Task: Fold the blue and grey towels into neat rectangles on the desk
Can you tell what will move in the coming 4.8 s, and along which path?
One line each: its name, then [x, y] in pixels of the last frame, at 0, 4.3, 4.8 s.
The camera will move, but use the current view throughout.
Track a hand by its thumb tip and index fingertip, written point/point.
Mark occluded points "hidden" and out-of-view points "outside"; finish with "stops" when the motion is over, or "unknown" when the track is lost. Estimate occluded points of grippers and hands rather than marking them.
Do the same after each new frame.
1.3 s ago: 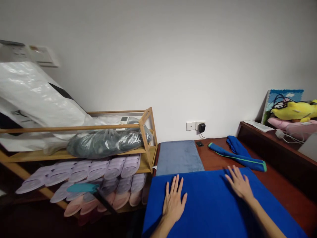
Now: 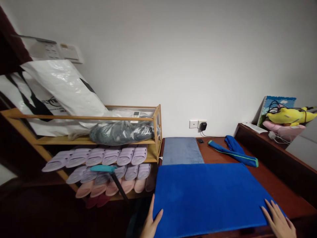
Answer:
bright blue towel: [209, 193] [205, 184] [229, 206]
left hand: [159, 208]/[154, 195] [206, 161]/[204, 158] [215, 152]/[209, 152]

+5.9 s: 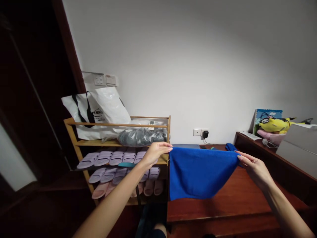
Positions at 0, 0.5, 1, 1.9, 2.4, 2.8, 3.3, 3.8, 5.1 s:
bright blue towel: [199, 172] [200, 176] [199, 198] [196, 190] [194, 185] [194, 187] [195, 193] stops
left hand: [174, 150]/[173, 148] [169, 152]/[168, 152] [163, 163]/[161, 164] [174, 151]/[174, 152] [177, 151]/[176, 151] [178, 151]/[177, 152] [188, 164]/[187, 159] [185, 176]/[184, 167] [192, 219]/[193, 197]
right hand: [239, 157]/[236, 152] [243, 157]/[243, 154] unknown

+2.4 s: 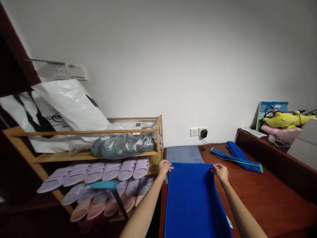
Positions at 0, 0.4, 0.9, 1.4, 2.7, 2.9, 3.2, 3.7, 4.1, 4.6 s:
bright blue towel: [194, 200] [193, 200] [195, 208] stops
left hand: [171, 159]/[170, 159] [172, 158]/[171, 158] [185, 174]/[184, 167] [182, 193]/[181, 180] outside/[193, 230] outside outside [187, 210]/[185, 193] [186, 212]/[184, 194] [186, 188]/[187, 176]
right hand: [213, 164]/[213, 166] [210, 162]/[210, 164] [196, 174]/[197, 167] [199, 185]/[200, 177] outside/[207, 217] outside/[210, 225] outside/[214, 237] [204, 205]/[205, 189] unknown

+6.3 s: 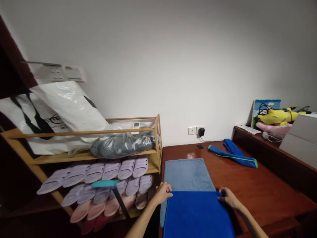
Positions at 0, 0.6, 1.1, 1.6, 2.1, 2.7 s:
bright blue towel: [197, 217] [197, 212] [194, 202] [191, 188] [189, 180] [187, 182]
left hand: [172, 195]/[171, 193] [166, 186]/[164, 187] [166, 165]/[163, 167] [168, 152]/[165, 154] [168, 147]/[168, 150] [175, 166]/[176, 159]
right hand: [218, 197]/[221, 195] [225, 185]/[226, 187] [223, 164]/[223, 166] [216, 152]/[216, 154] unknown

